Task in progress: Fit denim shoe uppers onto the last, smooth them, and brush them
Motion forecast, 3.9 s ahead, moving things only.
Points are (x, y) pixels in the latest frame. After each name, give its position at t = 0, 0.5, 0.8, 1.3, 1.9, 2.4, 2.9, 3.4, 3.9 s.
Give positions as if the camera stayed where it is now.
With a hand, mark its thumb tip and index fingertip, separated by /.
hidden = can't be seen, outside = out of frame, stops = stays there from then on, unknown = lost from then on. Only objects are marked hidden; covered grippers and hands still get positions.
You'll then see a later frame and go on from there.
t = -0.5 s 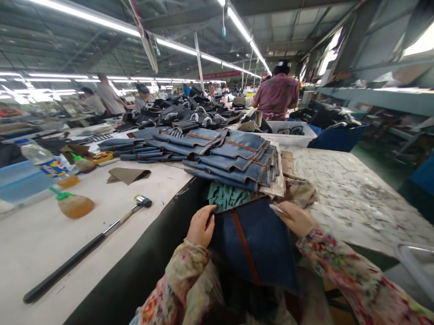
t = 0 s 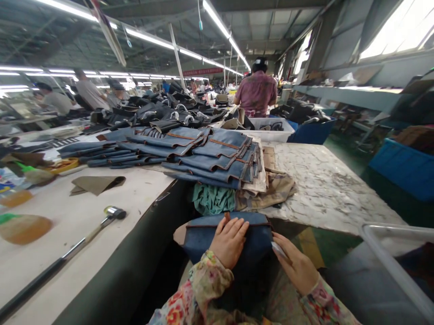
small pale smoothing tool: (280, 250) (284, 241) (277, 220) (274, 225) (255, 227) (240, 227) (271, 232) (268, 214) (258, 225)
left hand: (244, 238)/(250, 224) (245, 236)/(251, 227) (261, 237)/(264, 224) (270, 237)/(270, 226) (249, 234)/(251, 225) (234, 236)/(236, 227) stops
right hand: (280, 254)/(271, 240) (277, 240)/(271, 231) (270, 223)/(265, 218) (280, 229)/(275, 216) (261, 235)/(254, 224) (245, 234)/(239, 224) (267, 220)/(263, 214) (270, 229)/(262, 214) (261, 232)/(255, 221)

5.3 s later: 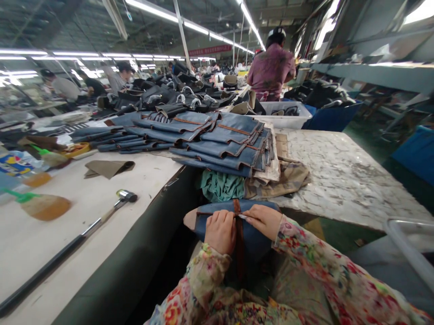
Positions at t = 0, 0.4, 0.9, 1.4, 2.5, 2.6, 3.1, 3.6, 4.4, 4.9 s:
small pale smoothing tool: (244, 218) (244, 219) (239, 213) (238, 214) (205, 214) (211, 216) (247, 216) (257, 217) (279, 214) (282, 216)
left hand: (235, 221)/(235, 219) (235, 228)/(240, 219) (237, 227)/(240, 216) (225, 228)/(230, 216) (199, 225)/(203, 216) (201, 226)/(205, 216) (232, 229)/(234, 215) (244, 227)/(249, 216) (277, 227)/(275, 212) (251, 227)/(252, 214)
right hand: (246, 219)/(240, 218) (246, 221)/(240, 217) (243, 219)/(238, 210) (243, 220)/(235, 214) (210, 219)/(203, 215) (216, 220)/(209, 216) (255, 222)/(245, 216) (263, 221)/(253, 217) (285, 219)/(275, 212) (287, 225)/(278, 215)

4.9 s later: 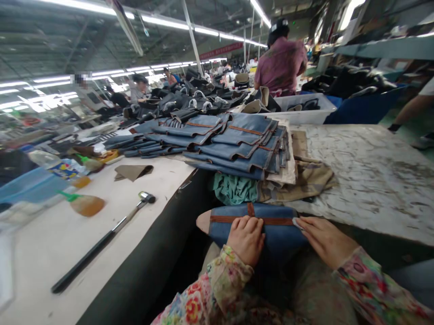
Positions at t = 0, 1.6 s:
small pale smoothing tool: (298, 223) (288, 228)
right hand: (304, 234)/(294, 222) (295, 238)/(283, 225)

